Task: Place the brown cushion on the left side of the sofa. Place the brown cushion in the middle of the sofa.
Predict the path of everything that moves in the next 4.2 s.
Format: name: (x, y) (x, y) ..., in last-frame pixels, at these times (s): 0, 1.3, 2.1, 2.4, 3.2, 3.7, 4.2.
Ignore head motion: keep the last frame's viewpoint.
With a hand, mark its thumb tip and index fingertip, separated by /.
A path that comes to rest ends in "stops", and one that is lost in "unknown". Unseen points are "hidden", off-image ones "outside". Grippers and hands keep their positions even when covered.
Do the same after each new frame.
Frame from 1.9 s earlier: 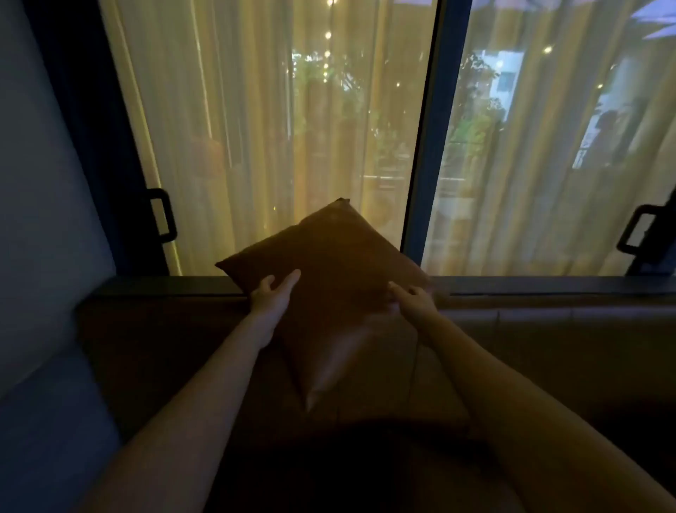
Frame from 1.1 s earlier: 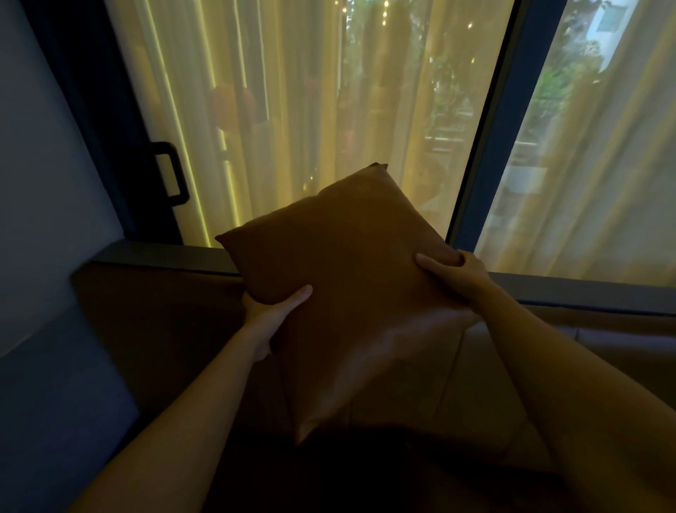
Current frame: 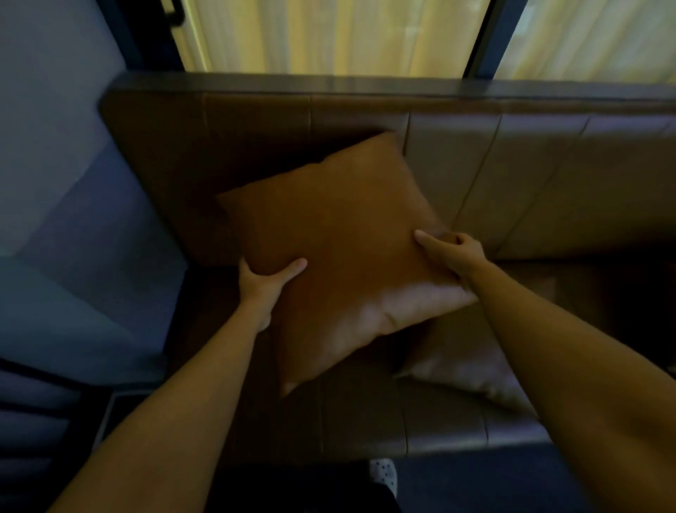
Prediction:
reddish-brown leather cushion: (340, 254) (308, 325) (313, 328) stops
dark brown leather cushion: (475, 347) (475, 347) (475, 347) (475, 347) (491, 325) (488, 329) (482, 319)
left hand: (305, 259)/(251, 249) (281, 336)/(241, 327) (297, 324)/(255, 305) (396, 319)/(370, 297) (468, 335)/(420, 308) (472, 332)/(420, 309) (491, 302)/(453, 285)
right hand: (413, 231)/(438, 239) (358, 315)/(381, 308) (402, 310)/(416, 309) (475, 313)/(496, 314) (524, 307)/(557, 315) (525, 302)/(552, 313) (543, 291)/(561, 290)

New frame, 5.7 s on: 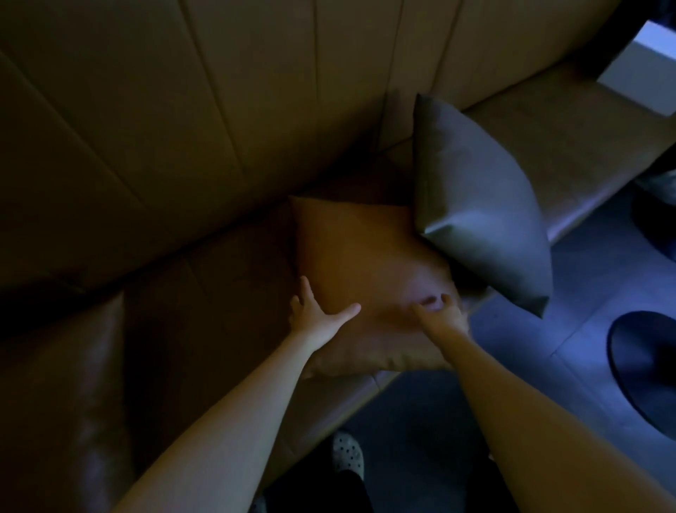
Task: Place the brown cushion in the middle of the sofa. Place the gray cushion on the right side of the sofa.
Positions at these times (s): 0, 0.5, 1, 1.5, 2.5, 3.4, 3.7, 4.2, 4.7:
tan-brown leather cushion: (370, 283) (375, 288) (352, 293) (237, 307) (218, 301) stops
gray leather cushion: (481, 201) (481, 201) (481, 201) (481, 201) (481, 201) (455, 215) (428, 217) (416, 223) (410, 223)
left hand: (360, 304)/(303, 276) (352, 290)/(296, 264) (319, 293)/(265, 261) (189, 329)/(126, 311) (306, 247)/(263, 226) (418, 235)/(366, 220) (394, 228)/(339, 213) (371, 241)/(312, 225) (389, 232)/(322, 259)
right hand: (411, 303)/(444, 293) (420, 282)/(451, 277) (388, 285)/(414, 278) (266, 293)/(301, 270) (362, 238)/(395, 231) (498, 224)/(525, 231) (476, 225)/(499, 227) (450, 223)/(470, 230) (428, 182)/(452, 169)

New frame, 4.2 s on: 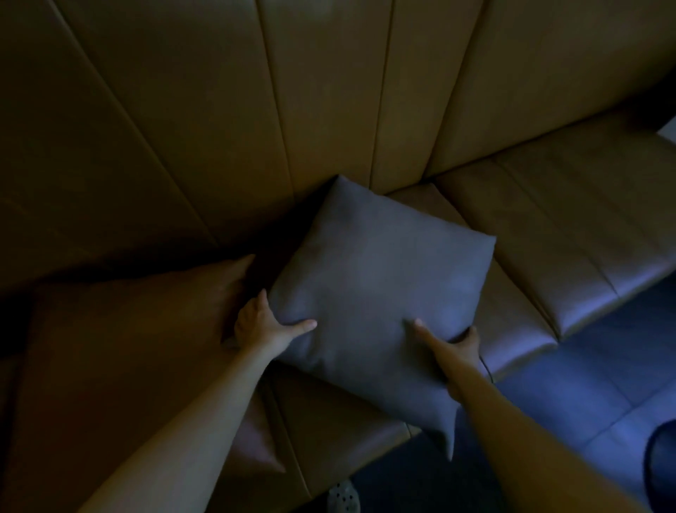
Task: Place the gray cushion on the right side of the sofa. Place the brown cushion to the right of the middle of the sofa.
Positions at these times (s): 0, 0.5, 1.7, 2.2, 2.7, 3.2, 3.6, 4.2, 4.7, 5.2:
tan-brown leather cushion: (132, 381) (132, 381) (132, 381) (132, 381) (132, 381) (132, 381) (132, 381) (151, 387) (139, 351) (116, 292)
gray leather cushion: (380, 301) (370, 302) (371, 259) (353, 201) (349, 207) (351, 207) (344, 210) stops
left hand: (317, 320)/(260, 288) (332, 317)/(256, 334) (327, 260)/(300, 255) (300, 203)/(259, 194) (294, 205)/(255, 200) (296, 206)/(257, 213) (238, 213)/(205, 217) (82, 352)/(24, 371) (74, 354)/(24, 359) (60, 320)/outside
right hand: (408, 318)/(450, 316) (392, 260)/(433, 242) (430, 215)/(450, 212) (413, 195)/(439, 181) (409, 196)/(436, 178) (407, 195)/(433, 178) (370, 203)/(385, 195) (184, 333)/(233, 321) (163, 312)/(234, 286) (151, 264)/(218, 238)

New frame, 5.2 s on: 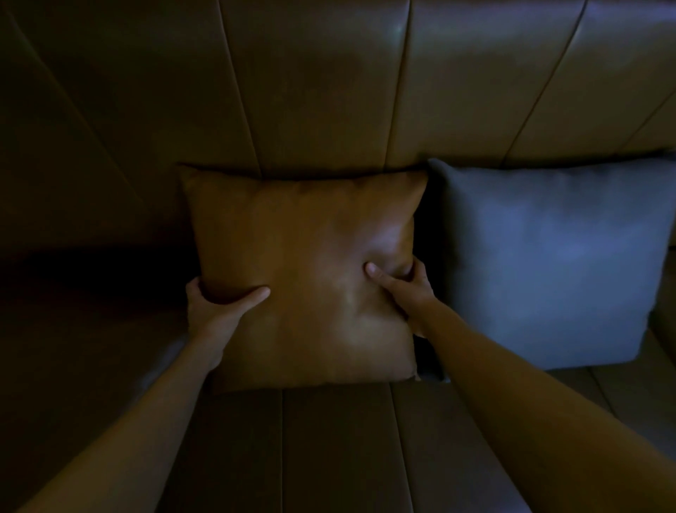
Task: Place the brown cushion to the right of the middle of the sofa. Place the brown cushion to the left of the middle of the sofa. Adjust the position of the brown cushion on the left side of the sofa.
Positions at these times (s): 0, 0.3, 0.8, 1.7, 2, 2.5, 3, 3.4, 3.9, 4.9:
dark brown leather cushion: (79, 381) (79, 381) (79, 381) (79, 381) (162, 386) (149, 380) (130, 294) (112, 298) (91, 303) outside
tan-brown leather cushion: (308, 277) (308, 280) (313, 281) (288, 285) stops
left hand: (266, 288)/(203, 269) (273, 287)/(207, 266) (258, 298)/(191, 278) outside outside outside outside outside outside outside
right hand: (362, 263)/(402, 254) (364, 263)/(401, 253) (365, 266)/(410, 258) (115, 387)/(171, 370) (121, 379)/(189, 371) (103, 356)/(168, 335) (105, 288)/(165, 259) (105, 284)/(165, 262) (124, 284)/(174, 264) outside

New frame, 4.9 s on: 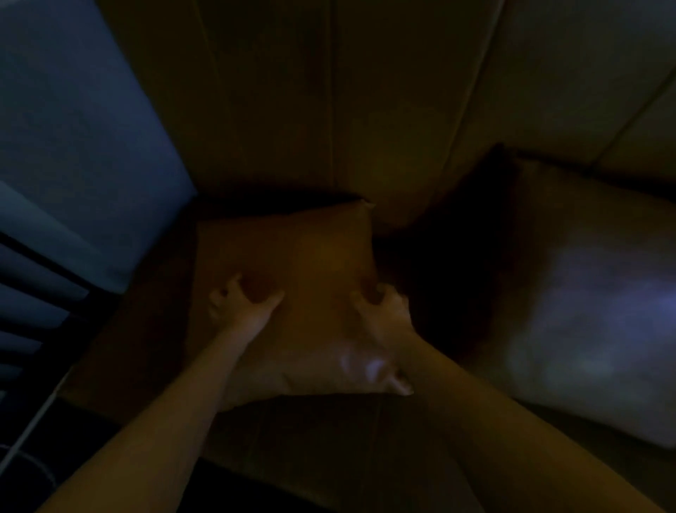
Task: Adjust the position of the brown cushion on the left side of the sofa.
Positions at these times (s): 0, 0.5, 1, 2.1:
reddish-brown leather cushion: (294, 301) (288, 305) (340, 241) (350, 229)
left hand: (282, 289)/(238, 272) (242, 291)/(206, 289) (284, 251)/(249, 223) (299, 237)/(263, 218)
right hand: (350, 289)/(376, 282) (335, 293)/(377, 288) (389, 282)/(433, 266) (405, 276)/(449, 263)

